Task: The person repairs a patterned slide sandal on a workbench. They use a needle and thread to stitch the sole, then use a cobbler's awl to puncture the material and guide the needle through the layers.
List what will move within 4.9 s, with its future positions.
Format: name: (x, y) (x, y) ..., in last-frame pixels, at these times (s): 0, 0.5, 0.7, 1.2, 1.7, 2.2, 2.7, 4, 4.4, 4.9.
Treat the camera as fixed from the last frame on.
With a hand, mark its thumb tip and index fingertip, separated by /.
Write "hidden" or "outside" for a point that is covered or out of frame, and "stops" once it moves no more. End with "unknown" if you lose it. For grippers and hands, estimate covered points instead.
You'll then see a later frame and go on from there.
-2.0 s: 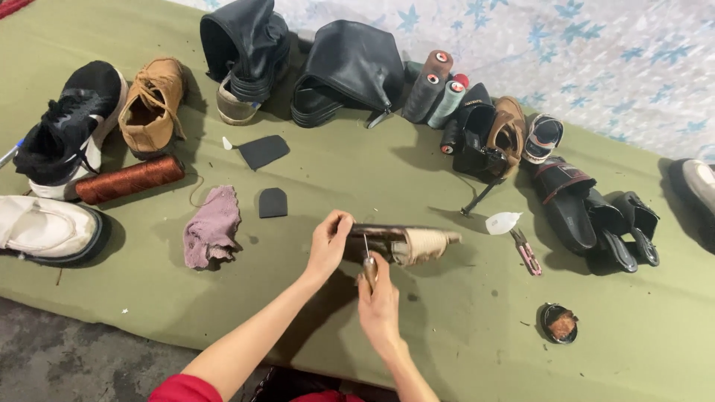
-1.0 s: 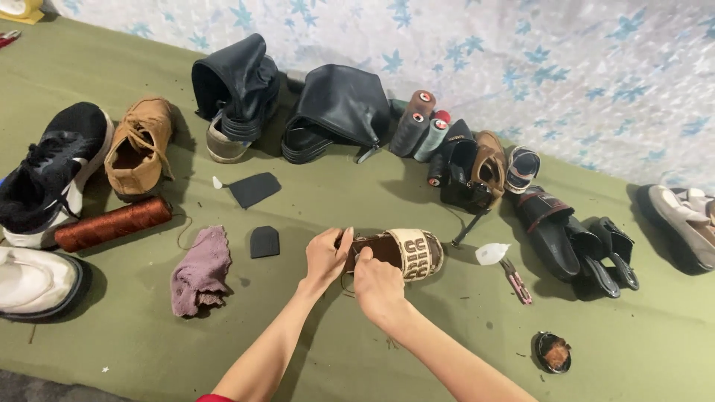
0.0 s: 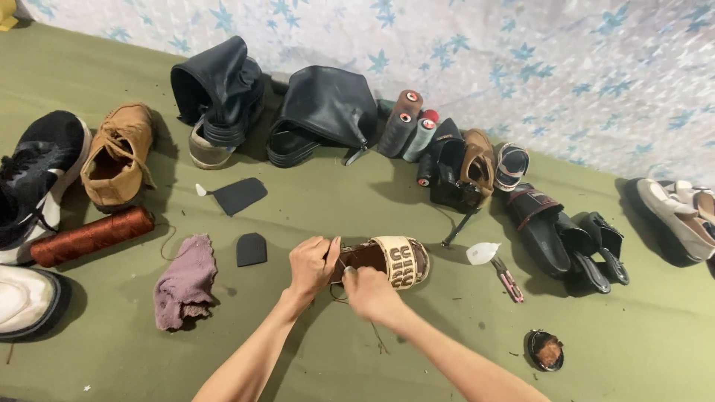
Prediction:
patterned slide sandal: (382, 260) (382, 257) (382, 259) (382, 257) (383, 260) (379, 283) (377, 270) (380, 255) (381, 256) (380, 260)
wooden-handled cobbler's awl: (350, 271) (347, 268) (348, 270) (348, 268) (349, 273) (345, 306) (343, 291) (344, 264) (343, 266) (343, 270)
left hand: (337, 239)/(326, 261) (337, 239)/(323, 262) (337, 242)/(323, 264) (337, 240)/(324, 262) (337, 240)/(323, 263) (329, 252)/(327, 273) (331, 243)/(320, 260) (345, 229)/(337, 249) (342, 233)/(335, 250) (341, 234)/(336, 253)
right hand: (346, 271)/(356, 286) (348, 264)/(347, 282) (344, 277)/(358, 283) (344, 264)/(349, 282) (349, 268)/(350, 288) (338, 309)/(342, 310) (335, 292)/(342, 307) (345, 258)/(342, 263) (339, 280)/(339, 262) (336, 283)/(341, 269)

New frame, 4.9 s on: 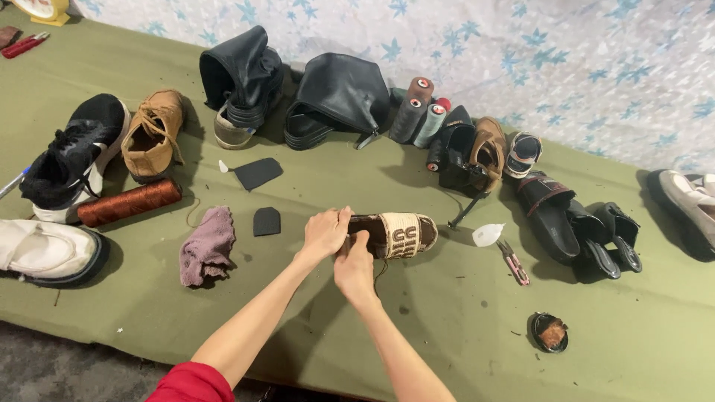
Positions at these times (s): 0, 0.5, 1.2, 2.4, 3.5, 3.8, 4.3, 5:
patterned slide sandal: (388, 234) (387, 234) (386, 237) (385, 253) stops
wooden-handled cobbler's awl: (352, 241) (352, 244) hidden (352, 274) stops
left hand: (351, 207)/(347, 228) (350, 213)/(347, 229) (349, 216)/(351, 224) (347, 210)/(361, 209) (346, 228)/(345, 232) (341, 225)/(341, 231) (355, 226)/(352, 228) (353, 220)/(350, 223)
right hand: (346, 252)/(351, 241) (351, 238)/(354, 247) (343, 250)/(360, 238) (346, 273)/(352, 270) (344, 277)/(347, 275) stops

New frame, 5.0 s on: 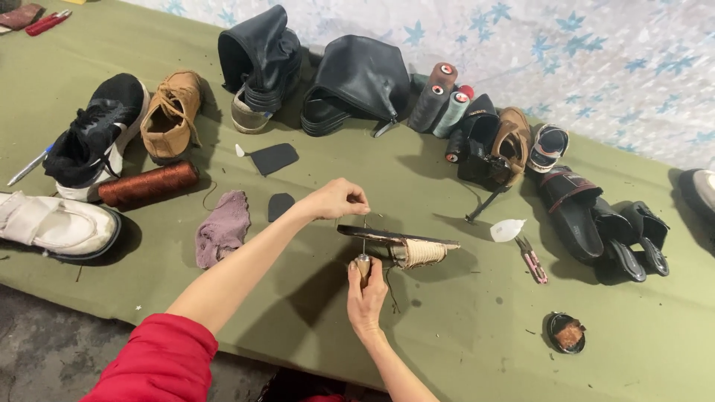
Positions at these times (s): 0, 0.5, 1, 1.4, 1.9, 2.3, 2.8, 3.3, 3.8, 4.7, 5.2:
dark stitching thread: (369, 216) (371, 215) (364, 216) (362, 217) (358, 225) (357, 226) (358, 222) (359, 221) (357, 220) (352, 231) (351, 233)
left hand: (367, 210)/(364, 213) (369, 209)/(359, 216) (355, 194)/(354, 198) (355, 212)/(354, 208) (356, 225)/(354, 226) (356, 221)/(355, 224) (357, 217)/(355, 221) (358, 216)/(355, 222) (357, 212)/(341, 224) (350, 229)/(341, 222) (348, 256)/(341, 243)
right hand: (355, 265)/(358, 265) (363, 265)/(359, 262) (362, 265)/(357, 264) (362, 265)/(357, 264) (362, 267)/(356, 265) (361, 266)/(355, 266) (361, 265)/(356, 263) (360, 265)/(358, 261) (365, 272)/(362, 275) (365, 274)/(361, 282) (363, 273)/(361, 282)

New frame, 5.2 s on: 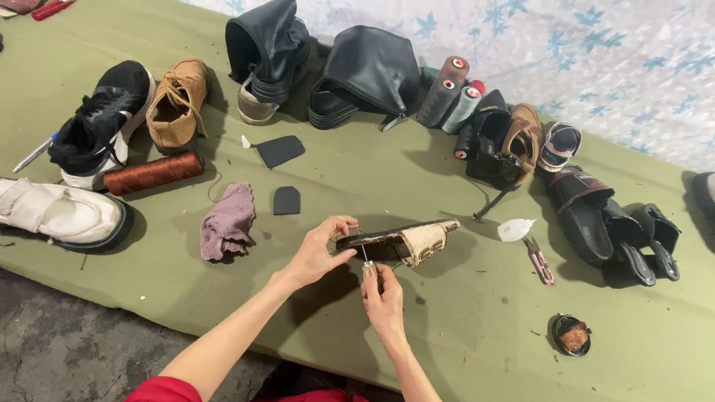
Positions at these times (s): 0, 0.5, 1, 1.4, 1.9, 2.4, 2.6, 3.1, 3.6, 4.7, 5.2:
left hand: (352, 252)/(346, 238) (354, 247)/(349, 232) (345, 230)/(353, 228) (349, 227)/(355, 226) (350, 229)/(352, 232) (354, 226)/(353, 230) (356, 223)/(355, 229) (353, 212)/(341, 224) (347, 196)/(339, 212) (357, 245)/(355, 234) (358, 246)/(355, 236)

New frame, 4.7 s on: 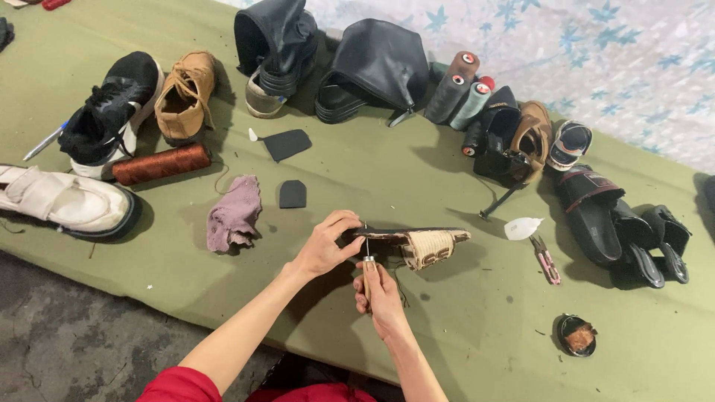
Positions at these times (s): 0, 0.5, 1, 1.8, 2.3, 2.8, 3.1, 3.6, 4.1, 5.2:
left hand: (362, 239)/(360, 228) (363, 240)/(361, 230) (362, 238)/(361, 229) (365, 240)/(365, 230) (364, 235)/(363, 229) (364, 233)/(363, 227) (365, 233)/(364, 229) (364, 235)/(351, 230) (321, 196)/(320, 189) (356, 217)/(361, 218)
right hand: (368, 263)/(357, 269) (369, 265)/(357, 271) (367, 264)/(353, 268) (370, 273)/(376, 279) (375, 265)/(360, 271) stops

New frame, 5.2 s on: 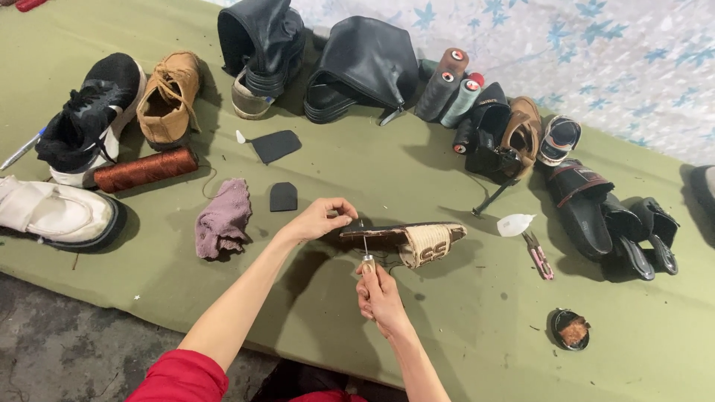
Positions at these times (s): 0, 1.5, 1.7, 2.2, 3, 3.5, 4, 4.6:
patterned slide sandal: (402, 240) (401, 240) (402, 240) (403, 241) (403, 240) (403, 236) (407, 221) (406, 219)
wooden-handled cobbler's awl: (369, 266) (369, 266) (368, 266) (369, 266) (371, 264) (375, 259) (371, 242) (379, 243)
dark stitching thread: (355, 220) (318, 210) (316, 209) (316, 210) (316, 210) (316, 210) hidden hidden
left hand: (350, 218)/(355, 219) (351, 226)/(347, 228) (358, 242)/(353, 231) (360, 234)/(359, 228) (359, 234)/(360, 230) (360, 229)/(361, 227) (362, 210)/(361, 205) (360, 210)/(364, 205)
right hand: (366, 266)/(357, 276) (365, 265)/(357, 275) (365, 266)/(358, 275) (363, 271)/(370, 282) (366, 271)/(371, 284) (369, 267)/(377, 274) (373, 242)/(360, 249) (374, 252)/(382, 251)

